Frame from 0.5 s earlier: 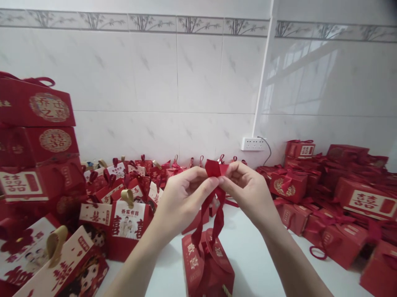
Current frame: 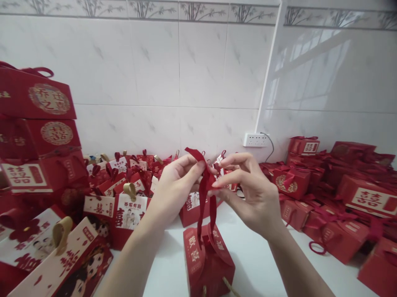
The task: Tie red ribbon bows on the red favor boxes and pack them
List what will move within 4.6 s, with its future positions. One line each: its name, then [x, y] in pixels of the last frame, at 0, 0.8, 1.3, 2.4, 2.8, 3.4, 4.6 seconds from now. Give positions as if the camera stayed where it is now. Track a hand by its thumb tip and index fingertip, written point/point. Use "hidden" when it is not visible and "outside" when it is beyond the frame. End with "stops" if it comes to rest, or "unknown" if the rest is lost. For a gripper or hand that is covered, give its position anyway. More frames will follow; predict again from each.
red favor box with gold rope handles: [208, 261] [208, 265] [208, 265] [212, 272] stops
red satin ribbon: [208, 180] [213, 185] [215, 189] [208, 231] [206, 239] [209, 241] [208, 246]
left hand: [207, 160]/[209, 168] [214, 180]/[217, 188] [211, 187]/[219, 192] [150, 235]/[142, 238] [135, 255]/[127, 262] [179, 255]/[177, 254] [187, 251]/[171, 262]
right hand: [216, 186]/[216, 189] [211, 187]/[216, 181] [216, 186]/[216, 183] [263, 204]/[271, 200] [273, 224]/[280, 217] [234, 228]/[234, 228] [225, 242]/[233, 249]

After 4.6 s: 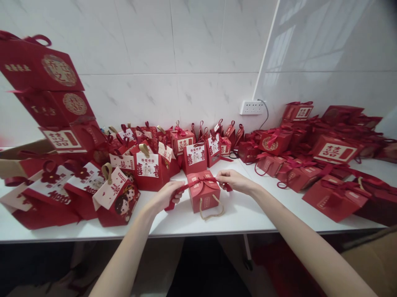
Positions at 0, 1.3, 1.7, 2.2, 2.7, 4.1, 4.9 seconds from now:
left hand: [188, 183]/[179, 190] [187, 179]/[186, 179] [193, 183]/[191, 184] [195, 174]/[191, 177] [203, 164]/[203, 168] [203, 174]/[203, 182] [193, 180]/[195, 184]
right hand: [214, 178]/[219, 183] [209, 177]/[211, 183] [201, 172]/[202, 175] [201, 175]/[200, 169] [201, 180]/[200, 181] [208, 181]/[209, 182] [216, 179]/[212, 180]

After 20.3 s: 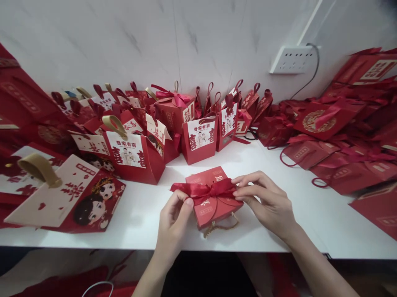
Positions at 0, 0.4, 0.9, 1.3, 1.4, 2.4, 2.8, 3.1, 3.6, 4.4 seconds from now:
red favor box with gold rope handles: [213, 198] [217, 201] [223, 206] [223, 207] [223, 207] [226, 209] [226, 205] [219, 204] stops
red satin ribbon: [210, 191] [213, 196] [224, 193] [222, 194] [222, 196] [219, 193] [219, 188] [216, 194] [219, 198] [219, 200]
left hand: [190, 198]/[188, 210] [187, 196]/[185, 206] [213, 193]/[217, 192] [214, 197]/[217, 199] [214, 197]/[218, 202] [223, 214]/[225, 199] [221, 217]/[226, 198] [191, 201]/[192, 192] [198, 194]/[192, 209] [193, 196]/[190, 210]
right hand: [240, 191]/[235, 198] [249, 202]/[243, 204] [239, 182]/[243, 193] [221, 163]/[227, 171] [218, 162]/[225, 169] [191, 185]/[194, 190] [202, 155]/[204, 158] [236, 188]/[239, 188] [242, 203]/[245, 204] [248, 206]/[255, 206]

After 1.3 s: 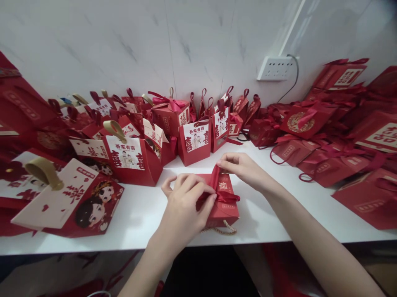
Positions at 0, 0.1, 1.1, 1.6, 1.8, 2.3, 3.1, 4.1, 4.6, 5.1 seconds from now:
red favor box with gold rope handles: [218, 202] [219, 202] [221, 203] [221, 200] [215, 199] [217, 203] [216, 201] [229, 219] [234, 223] [225, 225]
red satin ribbon: [218, 191] [218, 193] [214, 189] [214, 185] [211, 190] [215, 194] [215, 195] [223, 201] [225, 195] [218, 198]
left hand: [210, 193]/[213, 195] [210, 193]/[214, 197] [219, 207]/[220, 194] [217, 210]/[220, 193] [189, 197]/[189, 189] [196, 191]/[190, 205] [191, 193]/[188, 207] [203, 163]/[202, 167] [207, 186]/[207, 175] [202, 198]/[192, 215]
right hand: [215, 162]/[221, 169] [213, 161]/[219, 167] [188, 183]/[192, 188] [198, 155]/[200, 158] [229, 184]/[232, 184] [235, 197]/[238, 197] [240, 198]/[247, 200] outside [275, 294]/[250, 275] [222, 231]/[221, 195]

